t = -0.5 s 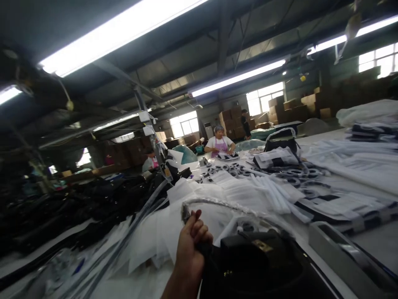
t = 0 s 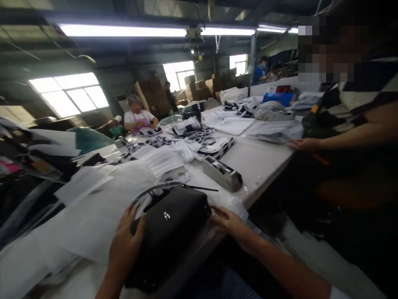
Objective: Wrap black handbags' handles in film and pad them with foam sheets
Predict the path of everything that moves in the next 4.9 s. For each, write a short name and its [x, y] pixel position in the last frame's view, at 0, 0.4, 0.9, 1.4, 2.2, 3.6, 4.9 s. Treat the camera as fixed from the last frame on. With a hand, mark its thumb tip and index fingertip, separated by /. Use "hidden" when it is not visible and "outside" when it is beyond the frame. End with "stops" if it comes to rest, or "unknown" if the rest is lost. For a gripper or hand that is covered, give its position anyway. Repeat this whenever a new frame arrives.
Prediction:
black handbag: [169, 233] [171, 225] [171, 225] [171, 225] [171, 225] [159, 253] [165, 248]
left hand: [144, 215]/[136, 204] [234, 236]/[237, 219] [222, 193]/[218, 185] [216, 186]/[215, 185] [195, 165]/[193, 165] [166, 216]/[167, 225] [158, 245]/[160, 249]
right hand: [213, 212]/[211, 205] [223, 172]/[216, 172] [295, 173]/[282, 172] [226, 224]/[218, 208] [222, 214]/[218, 206] [171, 227]/[165, 214] [172, 228]/[168, 222]

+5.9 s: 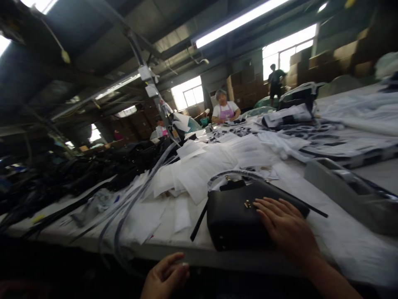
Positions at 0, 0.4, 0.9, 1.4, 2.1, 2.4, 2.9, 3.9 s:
black handbag: [249, 216] [252, 213] [252, 213] [252, 213] [252, 213] [251, 213] [251, 214] [261, 216]
small scrap of protective film: [185, 265] [181, 252] [177, 242] [179, 241] [175, 242] [178, 240] hidden hidden
left hand: [187, 265]/[185, 258] [178, 248]/[179, 246] [184, 238]/[183, 242] [184, 239]/[183, 240] [182, 239]/[178, 231] [181, 241]/[180, 231] [178, 241]/[166, 233] [224, 217]/[215, 195]

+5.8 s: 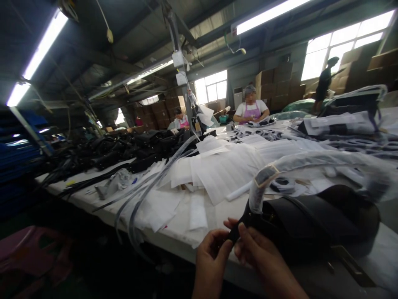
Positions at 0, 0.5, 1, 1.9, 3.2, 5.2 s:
black handbag: [308, 223] [315, 227] [319, 225] [323, 230] [318, 228] hidden
narrow white foam sleeve: [198, 211] [197, 211] [204, 201] [232, 237] [200, 283] hidden
left hand: [230, 239]/[229, 235] [193, 212]/[188, 204] [204, 214]/[194, 202] [234, 216]/[230, 218] [216, 254]/[214, 256] unknown
right hand: [239, 225]/[228, 224] [243, 229]/[235, 239] [244, 225]/[232, 233] [247, 229]/[231, 232] [245, 221]/[234, 222] unknown

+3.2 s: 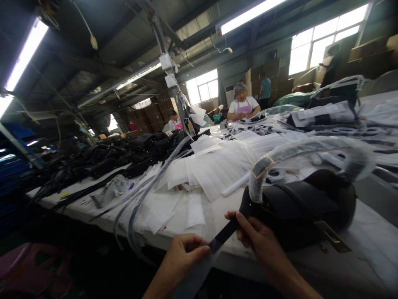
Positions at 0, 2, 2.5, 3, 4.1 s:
black handbag: [302, 212] hidden [297, 202] [304, 202] [299, 195]
narrow white foam sleeve: [196, 274] hidden [258, 224] [270, 215] [248, 210]

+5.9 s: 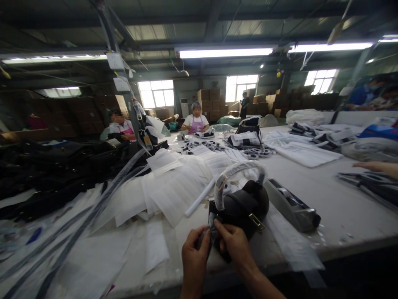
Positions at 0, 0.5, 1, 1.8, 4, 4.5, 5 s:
black handbag: [241, 212] [242, 212] [243, 214] [248, 213] [241, 217] [248, 217] [245, 210]
narrow white foam sleeve: [208, 233] [212, 230] [210, 249] [213, 259] [219, 236] [221, 242] [218, 239]
left hand: [210, 232]/[210, 228] [209, 239]/[214, 231] [207, 283]/[218, 268] [221, 237]/[217, 238] [222, 239]/[216, 237] [222, 244]/[218, 240] [221, 241]/[219, 238]
right hand: [214, 218]/[217, 238] [217, 217]/[216, 235] [215, 222]/[216, 240] [220, 225]/[225, 247] [298, 228]/[294, 231] [225, 245]/[224, 219] [222, 234]/[223, 217]

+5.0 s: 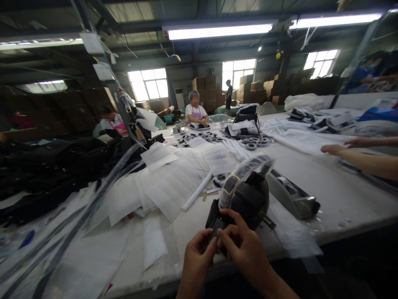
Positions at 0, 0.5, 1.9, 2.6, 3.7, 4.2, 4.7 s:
black handbag: [244, 203] [243, 205] [247, 206] [247, 208] [244, 208] [248, 220] [251, 209]
narrow white foam sleeve: [215, 234] [215, 232] [220, 232] [218, 234] [215, 236] [253, 235] [335, 232]
left hand: [219, 236]/[217, 232] [218, 235]/[218, 231] [220, 238]/[218, 248] [216, 238]/[215, 249] [214, 241]/[218, 249] unknown
right hand: [219, 230]/[220, 211] [219, 229]/[220, 208] [227, 236]/[220, 214] [237, 251]/[230, 224] [237, 236]/[223, 234] [270, 155]/[255, 160] [243, 121]/[240, 141]

